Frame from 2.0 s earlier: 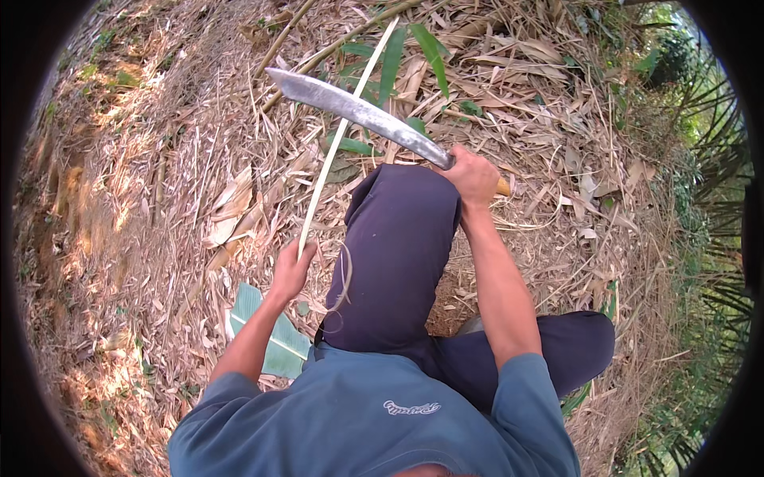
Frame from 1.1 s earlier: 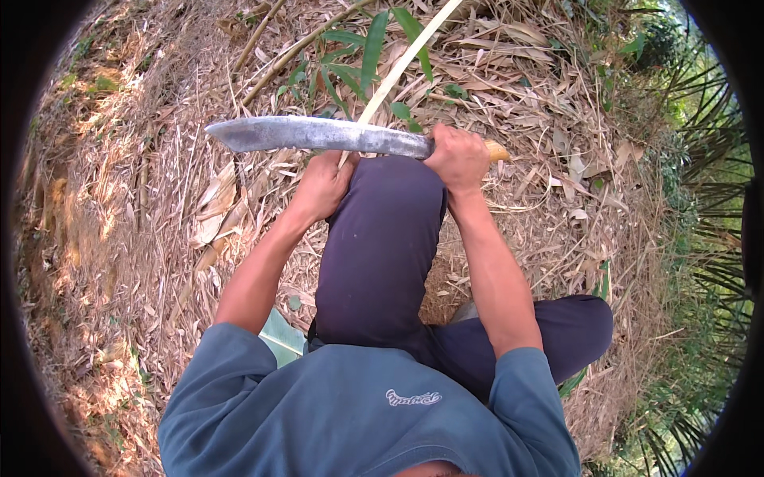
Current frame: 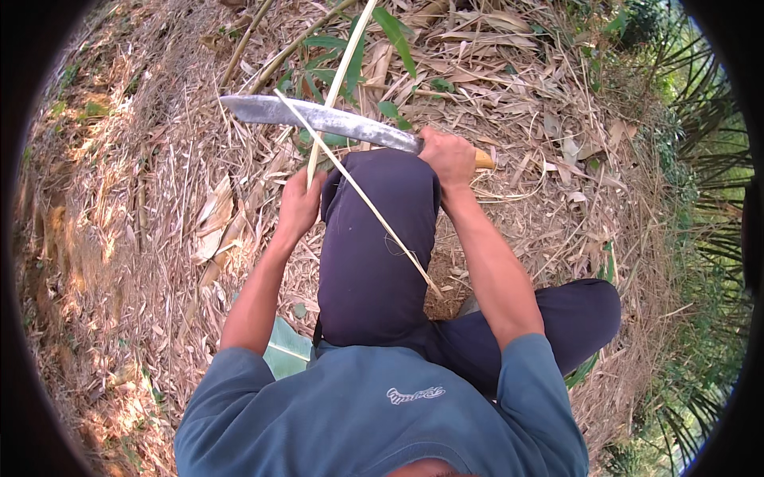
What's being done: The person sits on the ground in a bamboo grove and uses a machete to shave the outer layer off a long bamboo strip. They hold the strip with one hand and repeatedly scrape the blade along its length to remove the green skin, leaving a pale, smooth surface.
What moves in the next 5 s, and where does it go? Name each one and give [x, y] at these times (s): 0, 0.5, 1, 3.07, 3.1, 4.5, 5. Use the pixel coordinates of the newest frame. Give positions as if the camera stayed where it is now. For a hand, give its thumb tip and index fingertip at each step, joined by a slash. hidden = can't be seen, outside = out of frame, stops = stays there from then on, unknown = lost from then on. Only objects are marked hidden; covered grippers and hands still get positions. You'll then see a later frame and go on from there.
machete with wooden handle: [358, 126] [350, 142] [350, 149] [356, 49] [363, 39] [632, 111] [629, 108]
long pale bamboo strip: [334, 89] [364, 87] [350, 114] [386, 74] [395, 76] [559, 152] [555, 146]
left hand: [321, 172]/[318, 180] [338, 159]/[332, 155] [319, 219]/[317, 222] [338, 196]/[321, 211] [340, 197]/[324, 212] [481, 217]/[496, 216] [479, 214]/[492, 181]
right hand: [416, 141]/[426, 143] [408, 142]/[422, 143] [409, 141]/[424, 141] [418, 109]/[434, 117] [415, 109]/[431, 117] [572, 146]/[581, 152] [576, 139]/[578, 154]

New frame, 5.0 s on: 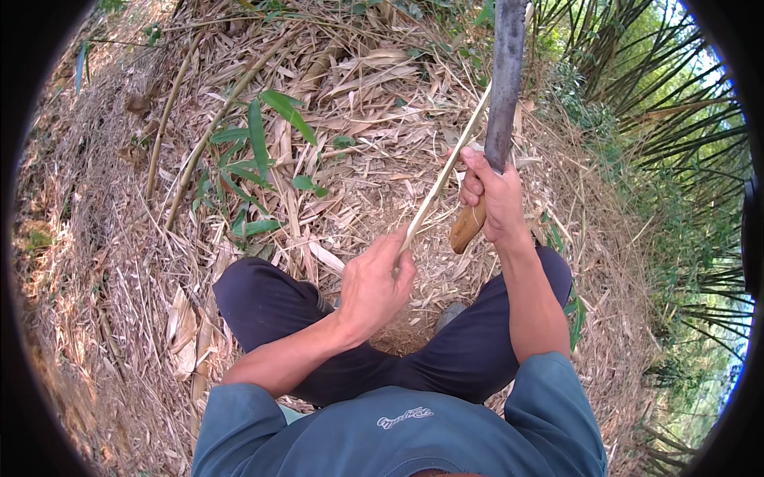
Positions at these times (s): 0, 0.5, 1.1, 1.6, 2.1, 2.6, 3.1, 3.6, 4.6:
machete with wooden handle: [503, 101] [515, 108] [392, 89] [394, 93] [347, 211] [466, 72] [499, 61] [556, 78] [346, 187]
long pale bamboo strip: [449, 167] [453, 170] [425, 173] [411, 175] [395, 164] [415, 178] [429, 178] [417, 163] [392, 166]
left hand: [406, 253]/[406, 221] [410, 252]/[405, 211] [418, 233]/[411, 224] [400, 246]/[388, 232] [386, 229]/[373, 203] [392, 259]/[380, 242] [393, 269]/[383, 253] [400, 238]/[385, 236] [396, 217]/[385, 205]
right hand: [464, 152]/[472, 163] [474, 144]/[457, 153] [453, 168]/[470, 181] [451, 164]/[469, 174] [430, 182]/[445, 181] [491, 137]/[499, 151] [517, 126]/[521, 137] [541, 130]/[536, 140] [425, 186]/[431, 180]

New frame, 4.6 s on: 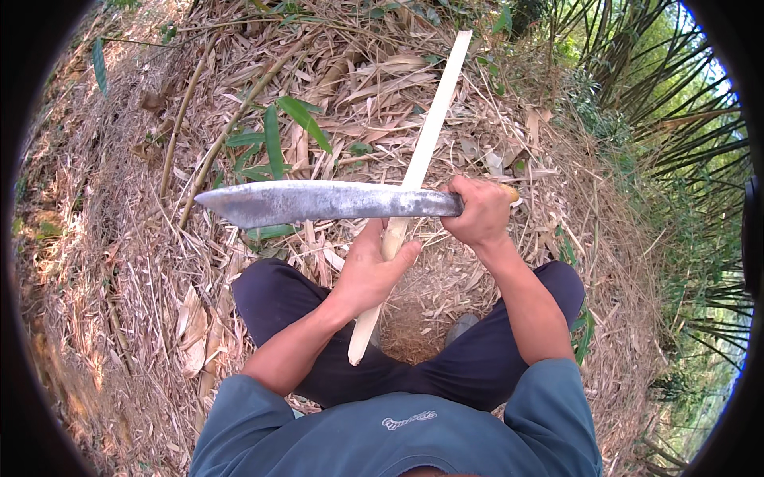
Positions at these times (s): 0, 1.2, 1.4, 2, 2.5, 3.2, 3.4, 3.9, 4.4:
machete with wooden handle: [364, 200] [420, 109] [417, 113] [474, 78] [558, 121] [569, 137] [565, 138] [552, 139] [365, 172]
long pale bamboo strip: [412, 182] [413, 202] [420, 198] [442, 205] [412, 177] [465, 195] [466, 197] [454, 217] [399, 204]
left hand: [414, 235]/[403, 221] [400, 267]/[393, 250] [398, 278]/[394, 257] [401, 302]/[401, 283] [412, 247]/[396, 245] [426, 264]/[411, 241] [423, 265]/[413, 242] [435, 273]/[431, 260] [402, 250]/[403, 238]
right hand: [443, 202]/[449, 197] [479, 159]/[487, 168] [483, 150]/[493, 159] [523, 138]/[531, 146] [526, 144]/[523, 160] [529, 143]/[526, 150] [530, 143]/[528, 151] [520, 141]/[512, 152] [443, 195]/[454, 197]

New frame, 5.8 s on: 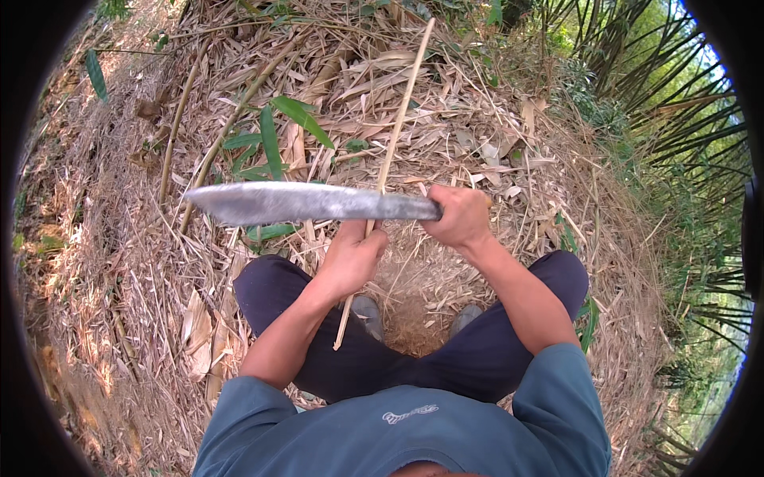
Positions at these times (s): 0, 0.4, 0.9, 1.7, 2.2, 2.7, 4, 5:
machete with wooden handle: [343, 203] [345, 214] [409, 120] [514, 62] [574, 107] [569, 100] [378, 160] [469, 88]
long pale bamboo strip: [382, 182] [409, 188] [406, 189] [437, 204] [425, 196] [458, 216] [394, 194] [415, 215]
left hand: [386, 239]/[385, 227] [396, 252]/[393, 245] [390, 252]/[387, 247] [397, 290]/[394, 279] [404, 281]/[408, 268] [432, 270]/[451, 254] [397, 236]/[406, 211] [405, 272]/[415, 244]
right hand: [421, 207]/[435, 207] [426, 195]/[441, 195] [466, 151]/[483, 162] [518, 124]/[522, 137] [539, 118]/[527, 132] [526, 117]/[531, 138] [445, 173]/[460, 177] [494, 139]/[501, 149]

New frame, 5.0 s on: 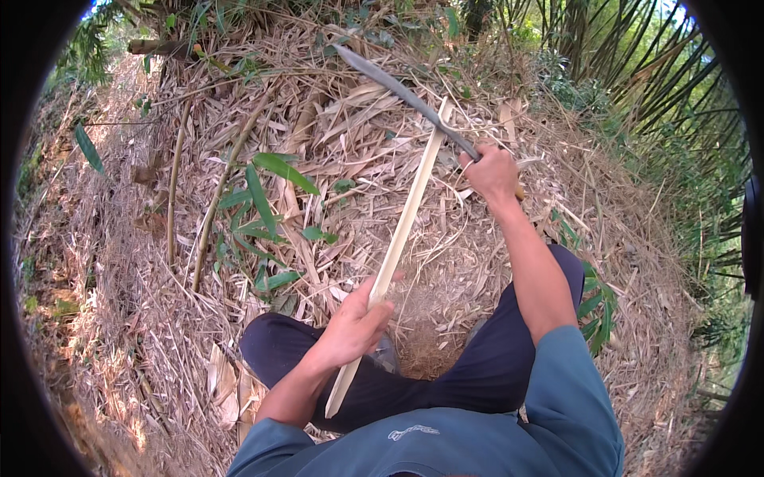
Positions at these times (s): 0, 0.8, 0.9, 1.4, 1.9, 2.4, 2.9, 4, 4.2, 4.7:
machete with wooden handle: [427, 113] [485, 107] [397, 106] [400, 127] [402, 118] [492, 84] [524, 87] [540, 101] [544, 106] [543, 116]
long pale bamboo strip: [394, 250] [372, 237] [372, 228] [387, 227] [398, 220] [420, 222] [429, 242] [435, 248] [431, 259] [432, 269]
left hand: [393, 305]/[400, 277] [365, 265]/[391, 266] [364, 256]/[390, 265] [371, 281]/[382, 300] [376, 293]/[381, 311] [382, 298]/[393, 314] [391, 310]/[409, 306] [410, 301]/[433, 301] [408, 301]/[436, 308] [415, 292]/[431, 298]
right hand: [462, 157]/[472, 165] [485, 144]/[489, 155] [464, 160]/[474, 167] [449, 165]/[466, 173] [468, 147]/[481, 155] [500, 136]/[504, 147] [492, 120]/[499, 140] [510, 114]/[508, 131] [508, 117]/[508, 129] [514, 120]/[505, 129]

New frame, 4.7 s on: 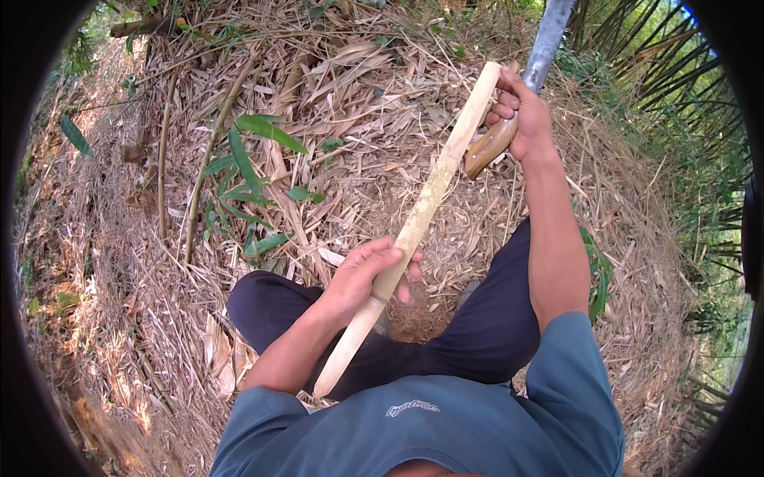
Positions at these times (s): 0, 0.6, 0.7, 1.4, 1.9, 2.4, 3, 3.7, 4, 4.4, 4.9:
machete with wooden handle: [537, 69] [510, 78] [506, 78] [452, 89] [464, 111] [365, 203] [333, 255] [365, 240] [381, 236] [386, 247] [418, 241]
long pale bamboo strip: [415, 224] [363, 248] [361, 241] [235, 198] [328, 203] [314, 246] [329, 275] [324, 257] [330, 255] [336, 259] [325, 241]
left hand: [396, 249]/[415, 255] [344, 210]/[361, 203] [345, 210]/[360, 203] [321, 211]/[308, 194] [357, 206]/[353, 197] [221, 249]/[234, 241] [247, 339]/[265, 335] [229, 288]/[243, 300] [244, 287]/[254, 296] [252, 293]/[261, 304] [249, 233]/[261, 256]
right hand: [505, 71]/[495, 81] [482, 87]/[469, 97] [478, 89]/[466, 98] [431, 117]/[431, 132] [436, 116]/[433, 131] [410, 227]/[409, 260] [394, 285]/[397, 306] [405, 267]/[408, 292] [416, 264]/[418, 286] [415, 268]/[415, 289] [437, 265]/[437, 281]

